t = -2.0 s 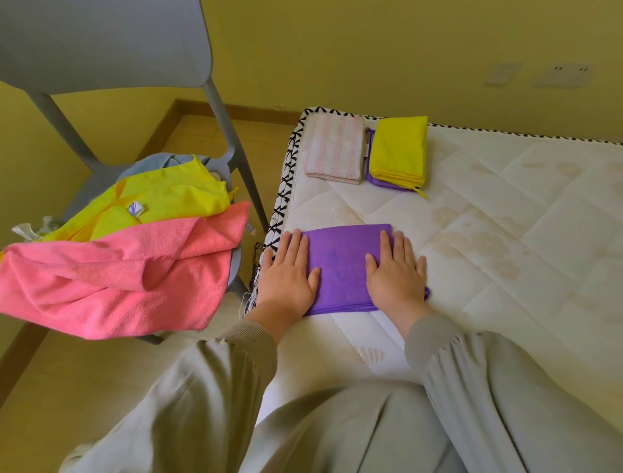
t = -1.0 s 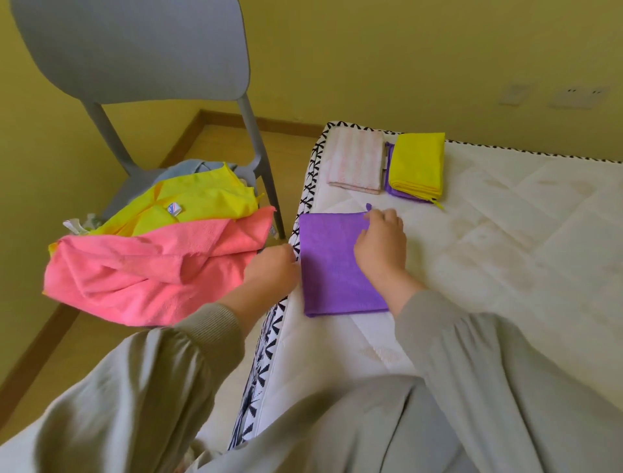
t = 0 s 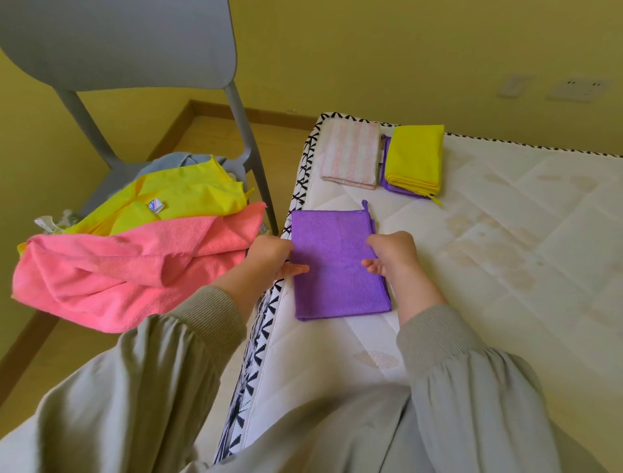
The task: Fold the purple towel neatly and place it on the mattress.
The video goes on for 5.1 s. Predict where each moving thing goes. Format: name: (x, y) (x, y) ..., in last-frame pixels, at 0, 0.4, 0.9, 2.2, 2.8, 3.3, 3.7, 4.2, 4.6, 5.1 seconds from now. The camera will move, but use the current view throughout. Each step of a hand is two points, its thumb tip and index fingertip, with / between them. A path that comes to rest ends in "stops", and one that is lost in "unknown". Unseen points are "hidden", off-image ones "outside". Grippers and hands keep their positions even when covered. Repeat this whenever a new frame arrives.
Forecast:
purple towel: (337, 263) (339, 264) (338, 254) (338, 275) (345, 278) (332, 280) (335, 282) (343, 280) (344, 278) (353, 218)
left hand: (292, 253)/(291, 247) (301, 249)/(297, 244) (300, 244)/(304, 236) (301, 276)/(292, 250) (320, 262)/(316, 238) (325, 282)/(323, 248) (318, 281)/(316, 248) (308, 283)/(298, 249) (307, 285)/(298, 250) (316, 248)/(311, 226)
right hand: (372, 245)/(373, 245) (371, 251)/(374, 252) (374, 256)/(377, 240) (360, 278)/(363, 277) (375, 285)/(370, 276) (350, 249)/(352, 216) (347, 269)/(356, 242) (379, 253)/(389, 277) (354, 273)/(355, 268) (371, 220)/(366, 210)

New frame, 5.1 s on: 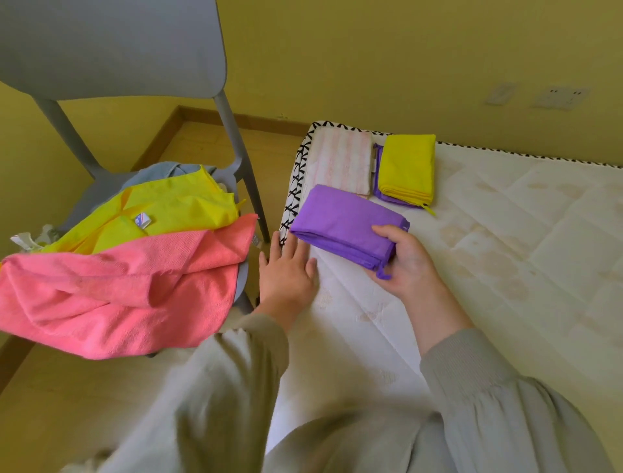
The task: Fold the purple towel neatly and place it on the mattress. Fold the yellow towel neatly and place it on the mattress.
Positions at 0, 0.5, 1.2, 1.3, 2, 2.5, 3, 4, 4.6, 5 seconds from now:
purple towel: (348, 227) (364, 99) (338, 156) (337, 158) (345, 147) (341, 157) stops
yellow towel: (156, 213) (156, 213) (156, 213) (156, 213) (156, 213) (156, 213) (156, 213) (117, 206) (130, 170) (126, 174)
left hand: (311, 258)/(305, 235) (318, 229)/(311, 204) (319, 225)/(312, 200) (320, 225)/(312, 201) (310, 241)/(303, 214) (161, 241)/(172, 228) (127, 249)/(125, 221) (147, 286)/(146, 239) (148, 303)/(136, 277) (122, 244)/(114, 237)
right hand: (366, 230)/(362, 220) (365, 136)/(364, 101) (329, 106)/(344, 93) (326, 136)/(338, 115) (324, 176)/(338, 161) (216, 190)/(232, 168) (154, 228)/(159, 184) (153, 219)/(165, 192) (174, 110)/(169, 109) (154, 114)/(167, 103)

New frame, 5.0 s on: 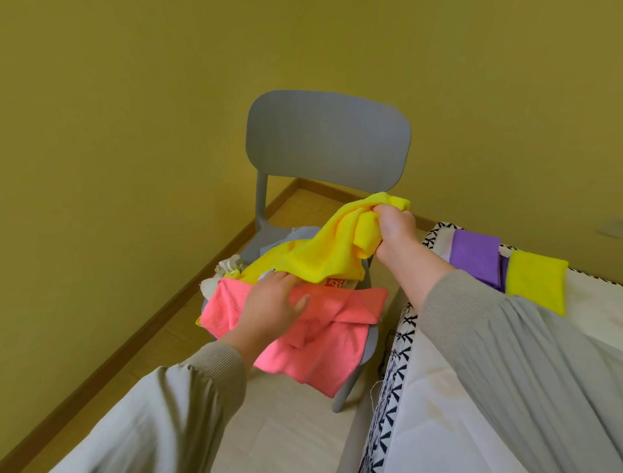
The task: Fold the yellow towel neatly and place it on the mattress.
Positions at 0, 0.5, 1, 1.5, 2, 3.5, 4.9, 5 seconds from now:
yellow towel: (331, 244) (364, 210) (334, 314) (456, 453) outside (449, 378) (525, 363) (523, 357)
left hand: (309, 293)/(298, 284) (360, 224)/(358, 140) (387, 68)/(376, 131) unknown
right hand: (369, 211)/(374, 203) (378, 142)/(369, 150) (446, 157)/(414, 103) outside unknown

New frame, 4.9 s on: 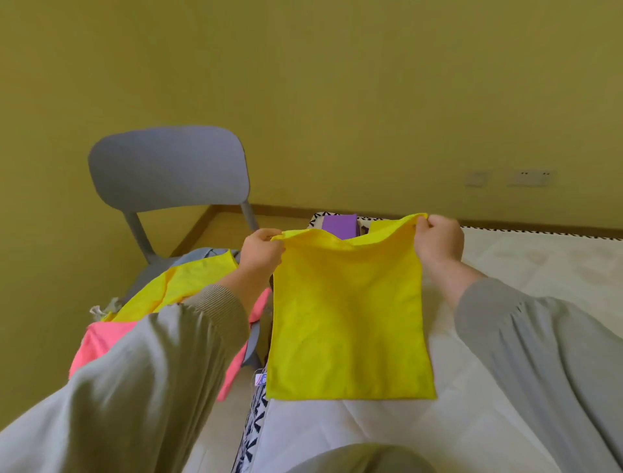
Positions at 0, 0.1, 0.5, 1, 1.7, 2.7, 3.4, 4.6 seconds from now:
yellow towel: (349, 314) (352, 310) (349, 305) (358, 305) (357, 306) (358, 308) (329, 305) (164, 284)
left hand: (276, 243)/(280, 235) (294, 235)/(292, 221) (305, 300)/(296, 284) (277, 343)/(283, 344) (294, 346)/(285, 354) (272, 381)/(295, 360) (289, 282)/(281, 296) outside
right hand: (428, 218)/(431, 237) (422, 212)/(424, 230) (365, 276)/(387, 255) (340, 359)/(343, 336) (322, 378)/(336, 337) (348, 370)/(338, 342) (335, 289)/(340, 307) (346, 210)/(336, 218)

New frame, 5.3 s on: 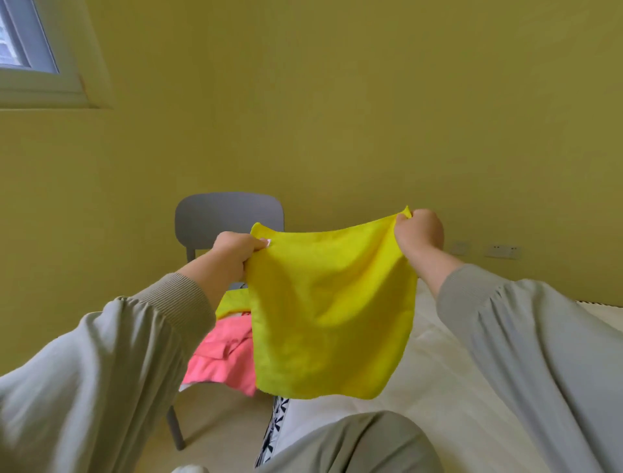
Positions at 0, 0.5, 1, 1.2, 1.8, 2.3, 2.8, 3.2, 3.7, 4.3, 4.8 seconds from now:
yellow towel: (331, 307) (344, 335) (345, 355) (344, 364) (350, 328) (350, 341) (352, 342) (351, 344) (353, 343) (363, 360) (358, 365)
left hand: (272, 243)/(260, 247) (286, 271)/(282, 280) (289, 290)/(300, 296) (299, 306)/(299, 302) (302, 290)/(303, 285) (304, 359)/(302, 354) (309, 365)/(300, 357) (305, 360)/(293, 352) (312, 355)/(299, 344) (332, 353)/(331, 333) (333, 355)/(328, 337)
right hand: (404, 215)/(403, 229) (401, 263)/(402, 274) (395, 288)/(386, 298) (387, 305)/(379, 302) (399, 290)/(389, 280) (407, 362)/(406, 361) (416, 368)/(414, 372) (407, 358)/(412, 365) (411, 348)/(412, 367) (395, 355)/(398, 351) (367, 348)/(372, 332)

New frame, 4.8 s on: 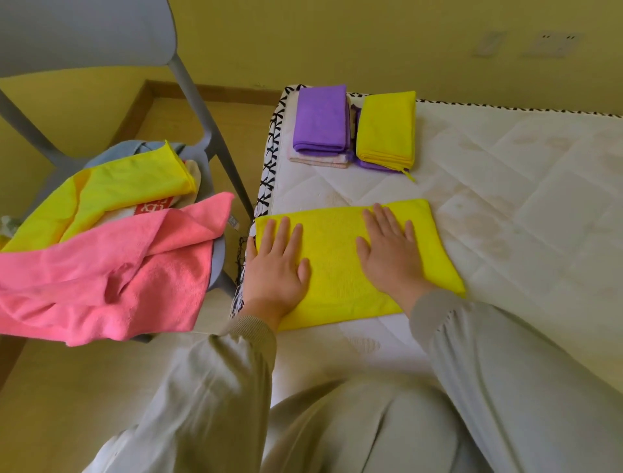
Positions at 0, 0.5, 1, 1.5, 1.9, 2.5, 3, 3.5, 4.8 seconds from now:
yellow towel: (346, 263) (355, 258) (355, 261) (353, 265) (350, 264) (332, 270) (234, 298) hidden outside
left hand: (306, 258)/(297, 224) (305, 257)/(295, 225) (345, 248)/(338, 208) (298, 276)/(286, 241) (298, 277)/(288, 241) (292, 229)/(279, 188) (74, 103)/(84, 76) unknown
right hand: (359, 235)/(367, 207) (313, 255)/(313, 223) (373, 240)/(383, 211) (420, 245)/(435, 221) (420, 245)/(441, 229) (340, 180)/(340, 178) (142, 137)/(137, 141) unknown

